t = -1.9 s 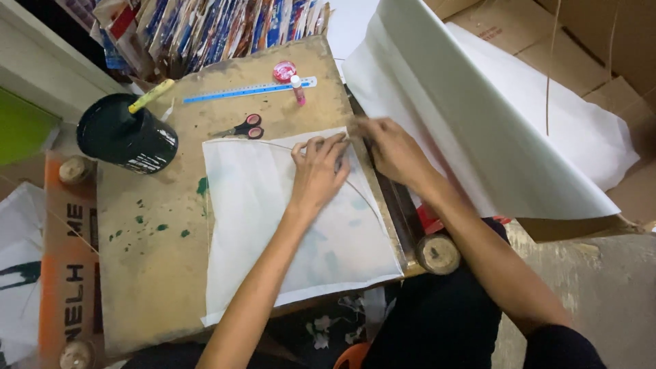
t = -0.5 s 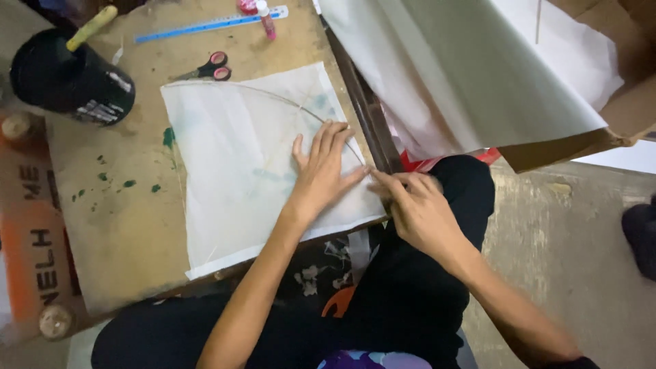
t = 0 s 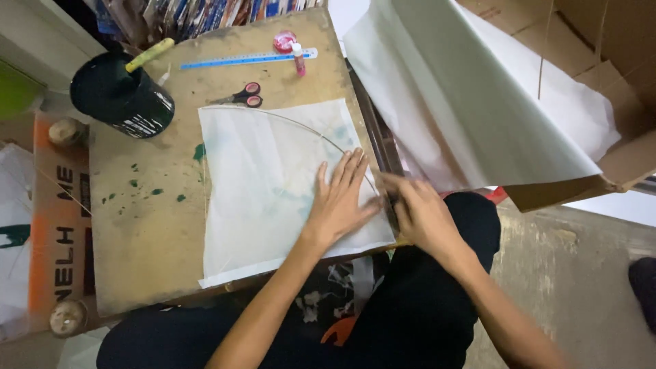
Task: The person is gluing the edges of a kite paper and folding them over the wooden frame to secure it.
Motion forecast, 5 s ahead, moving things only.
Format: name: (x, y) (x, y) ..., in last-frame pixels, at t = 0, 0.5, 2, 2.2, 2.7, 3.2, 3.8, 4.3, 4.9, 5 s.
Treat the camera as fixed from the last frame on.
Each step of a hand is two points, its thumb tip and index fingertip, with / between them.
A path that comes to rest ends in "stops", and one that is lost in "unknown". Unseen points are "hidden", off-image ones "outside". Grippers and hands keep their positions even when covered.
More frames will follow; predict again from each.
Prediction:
white paper kite with wooden frame: (287, 190) (289, 186) (306, 181) (306, 205) (296, 220) (296, 222) (309, 224) (304, 207) (298, 192) (300, 188)
left hand: (383, 203)/(368, 158) (389, 206)/(366, 164) (347, 322)/(359, 316) (321, 303)/(335, 287) (302, 102)/(293, 94) (311, 99)/(311, 98) (313, 100)/(316, 91) (327, 91)/(332, 84) (357, 90)/(362, 88) (356, 85)/(366, 83)
right hand: (396, 204)/(383, 184) (366, 142)/(352, 123) (414, 134)/(413, 117) (418, 192)/(424, 173) (391, 212)/(402, 194) (346, 135)/(342, 125) (345, 142)/(344, 126) (370, 177)/(373, 149) (389, 213)/(396, 188) (391, 213)/(399, 188)

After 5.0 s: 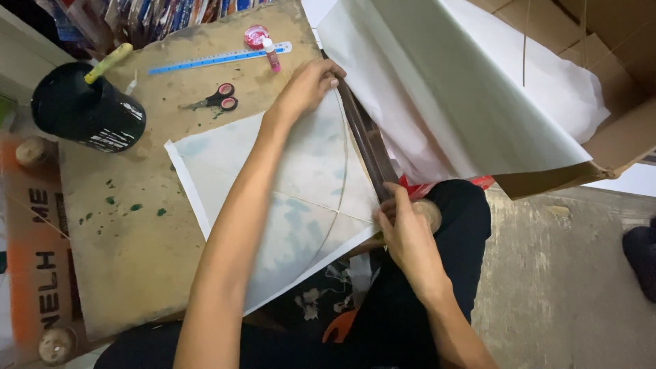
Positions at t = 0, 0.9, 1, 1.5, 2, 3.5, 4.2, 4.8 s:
pink glue stick: (272, 56) (272, 56) (272, 56) (272, 56) (322, 53) (343, 68) (341, 84) (340, 87)
left hand: (333, 80)/(342, 78) (352, 183)/(352, 160) (353, 183)/(353, 159) (350, 180)/(350, 159) (341, 130)/(344, 114) (345, 133)/(334, 112) (342, 127)/(332, 109) (342, 133)/(327, 112)
right hand: (377, 213)/(384, 186) (391, 221)/(384, 196) (390, 222)/(382, 198) (304, 78)/(304, 59) (315, 48)/(327, 56) (333, 72)/(341, 71) (331, 97)/(335, 83) (338, 100)/(333, 81)

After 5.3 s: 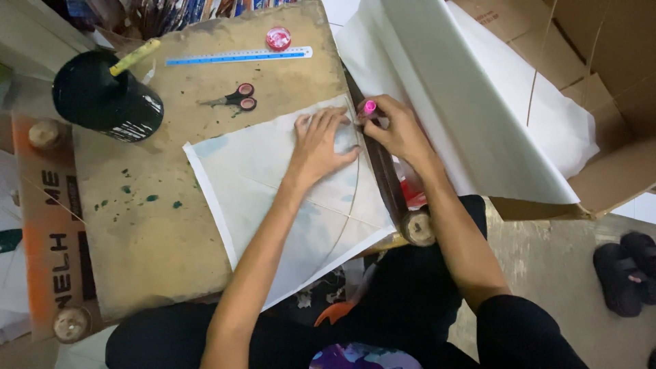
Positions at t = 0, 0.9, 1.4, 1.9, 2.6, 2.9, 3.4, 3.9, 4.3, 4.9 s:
pink glue stick: (367, 110) (362, 123) (367, 137) (368, 147) (370, 156) (376, 158) (377, 164) (378, 173) (386, 177) (389, 190)
left hand: (359, 152)/(348, 123) (359, 156)/(347, 122) (357, 160)/(350, 128) (357, 165)/(356, 134) (362, 177)/(357, 136) (366, 186)/(361, 161) (369, 192)/(359, 164) (378, 205)/(359, 161) (380, 204)/(362, 162) (384, 223)/(370, 165)
right hand: (362, 122)/(361, 106) (361, 137)/(355, 119) (367, 151)/(362, 133) (367, 158)/(362, 141) (368, 169)/(363, 153) (369, 169)/(371, 153) (368, 174)/(368, 162) (370, 183)/(366, 171) (380, 188)/(376, 172) (381, 201)/(377, 187)

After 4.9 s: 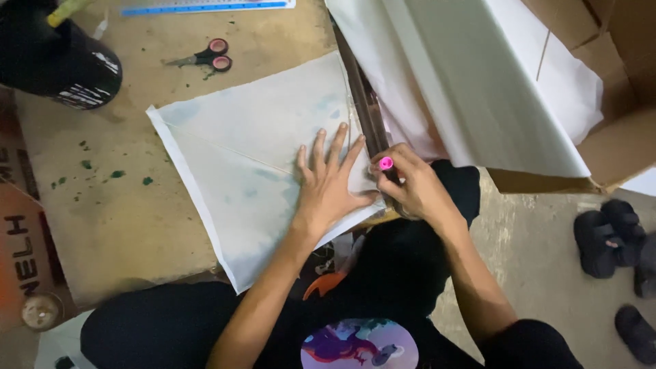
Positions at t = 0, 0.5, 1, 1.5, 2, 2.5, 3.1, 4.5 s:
white paper kite with wooden frame: (270, 167) (268, 165) (267, 163) (266, 165) (272, 168) (283, 174) stops
pink glue stick: (383, 165) (390, 178) (398, 192) (401, 199) (407, 143) (271, 0) (270, 8) (270, 8)
left hand: (376, 200)/(362, 137) (374, 200)/(362, 136) (377, 212)/(363, 139) (379, 214)/(362, 141) (375, 201)/(357, 138) (265, 13)/(264, 5) (305, 50)/(297, 45) (329, 64)/(330, 60)
right hand: (373, 177)/(369, 162) (379, 185)/(376, 171) (388, 199)/(386, 190) (391, 209)/(389, 197) (395, 154)/(397, 135) (278, 19)/outside (326, 19)/outside (346, 92)/(344, 82)

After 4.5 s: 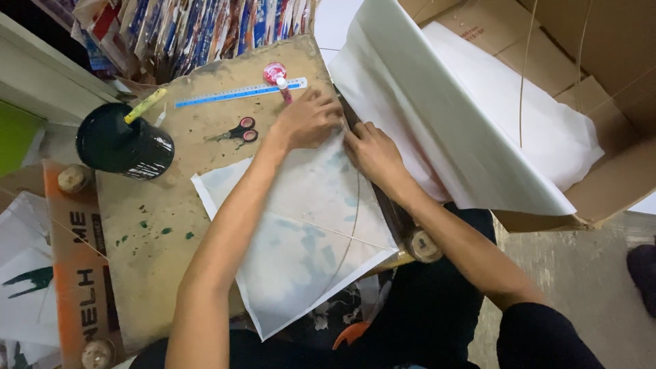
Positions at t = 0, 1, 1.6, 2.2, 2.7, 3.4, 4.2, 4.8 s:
left hand: (334, 128)/(335, 125) (355, 139)/(351, 136) (349, 142)/(349, 140) (333, 151)/(343, 145) (350, 150)/(351, 150) (353, 157)/(352, 152) (345, 168)/(354, 160) (355, 182)/(360, 181)
right hand: (350, 149)/(348, 141) (357, 157)/(359, 152) (354, 163)/(358, 159) (357, 169)/(358, 165) (364, 176)/(361, 163) (358, 179)/(361, 171) (370, 191)/(367, 181) (367, 202)/(370, 196)

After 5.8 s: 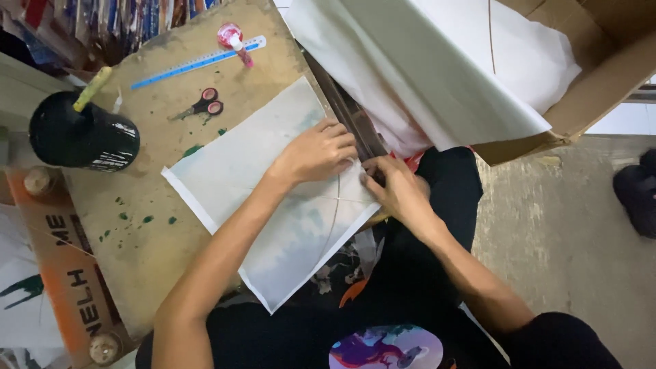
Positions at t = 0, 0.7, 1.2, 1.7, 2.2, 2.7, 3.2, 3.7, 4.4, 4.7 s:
left hand: (349, 162)/(351, 153) (351, 161)/(349, 159) (345, 167)/(345, 163) (352, 172)/(359, 165) (363, 179)/(366, 171) (361, 179)/(367, 172) (372, 184)/(373, 179) (368, 182)/(373, 175) (358, 178)/(363, 171) (359, 177)/(362, 171)
right hand: (360, 179)/(363, 170) (359, 176)/(364, 171) (359, 182)/(362, 173) (376, 192)/(378, 184) (380, 196)/(383, 195) (386, 195)/(389, 191) (385, 196)/(392, 194) (380, 200)/(387, 196) (381, 199)/(388, 197) (383, 190)/(383, 185)

